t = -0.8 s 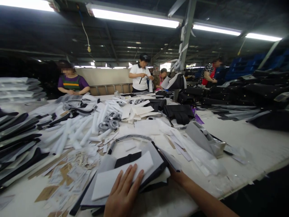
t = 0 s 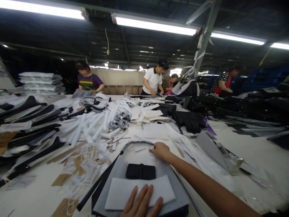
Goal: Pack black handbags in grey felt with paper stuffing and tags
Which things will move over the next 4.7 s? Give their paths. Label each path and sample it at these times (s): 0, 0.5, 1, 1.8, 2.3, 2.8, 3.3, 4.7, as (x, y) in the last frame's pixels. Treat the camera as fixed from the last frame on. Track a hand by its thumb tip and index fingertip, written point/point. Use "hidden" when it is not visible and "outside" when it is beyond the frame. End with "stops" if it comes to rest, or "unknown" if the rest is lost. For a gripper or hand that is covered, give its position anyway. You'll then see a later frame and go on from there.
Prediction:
translucent white paper strip: (158, 160) (148, 153) (164, 206) (154, 163) (152, 157) (153, 159) (160, 184) (162, 188)
left hand: (155, 208)/(162, 199) (153, 209)/(161, 199) (153, 210)/(159, 198) (153, 210)/(161, 198) (155, 209)/(161, 197) (152, 207)/(161, 197) (152, 209)/(161, 196) (159, 214)/(166, 205)
right hand: (150, 150)/(154, 150) (155, 161)/(157, 164) (158, 189)/(151, 171) (155, 153)/(151, 153) (154, 144)/(153, 144) (155, 149)/(154, 151) (167, 185)/(168, 195) (153, 174)/(150, 166)

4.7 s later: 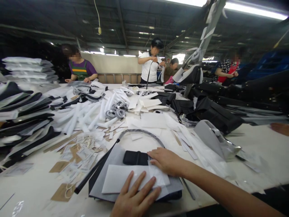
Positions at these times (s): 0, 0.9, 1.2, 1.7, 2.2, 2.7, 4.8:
translucent white paper strip: (157, 174) (155, 214) outside outside (159, 183) (160, 176) hidden
left hand: (152, 198)/(160, 190) (150, 200)/(159, 187) (147, 198)/(159, 187) (150, 201)/(159, 191) (152, 201)/(154, 195) (150, 197)/(156, 187) unknown
right hand: (149, 161)/(146, 154) outside outside outside (162, 177)/(154, 180) (157, 171)/(160, 173) (263, 155)/(249, 158)

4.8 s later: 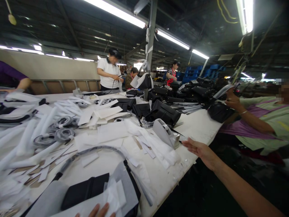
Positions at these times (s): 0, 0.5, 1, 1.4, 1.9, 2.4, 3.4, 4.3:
small piece of clear tape: (182, 140) (184, 143) (169, 176) (110, 209) (110, 200) (110, 200) hidden hidden
right hand: (188, 138)/(184, 142) (185, 145)/(184, 146) (176, 174)/(168, 175) outside/(122, 208) (111, 201)/(114, 191) (108, 205)/(114, 188) unknown

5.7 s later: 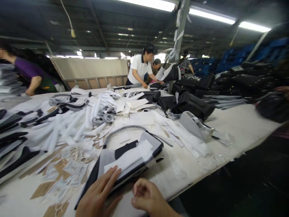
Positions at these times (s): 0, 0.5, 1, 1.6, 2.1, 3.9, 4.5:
black handbag wrapped in grey felt with white pad: (124, 163) (121, 157) (118, 151) (120, 146) (122, 145) hidden (142, 171)
translucent white paper strip: (146, 152) (137, 144) (129, 136) (130, 129) (133, 129) hidden hidden
translucent white paper strip: hidden (175, 137) (161, 171) (150, 189) hidden (121, 161) (128, 187)
right hand: (132, 206)/(137, 195) (176, 146)/(172, 139) (167, 181)/(162, 174) (124, 185)/(118, 171) unknown

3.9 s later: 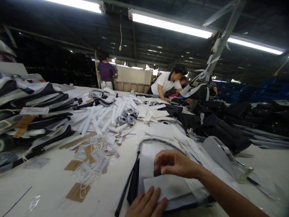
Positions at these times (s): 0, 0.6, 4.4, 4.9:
translucent white paper strip: (147, 166) (145, 196) (145, 161) (148, 159)
right hand: (158, 162)/(156, 160) (145, 177)/(145, 162) (147, 136)/(143, 133) (149, 136)/(143, 133)

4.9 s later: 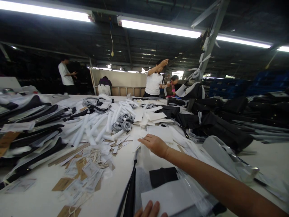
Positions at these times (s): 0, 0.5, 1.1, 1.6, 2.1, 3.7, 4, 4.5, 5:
translucent white paper strip: hidden hidden (196, 195) (195, 194) (188, 180) (194, 198) (194, 193) (192, 186) (195, 189)
translucent white paper strip: (144, 169) (149, 188) (152, 197) (151, 197) (150, 199) (150, 199) (150, 201) outside outside
right hand: (145, 142)/(138, 140) (151, 204)/(139, 191) outside/(153, 216) outside (154, 186)/(150, 171) unknown

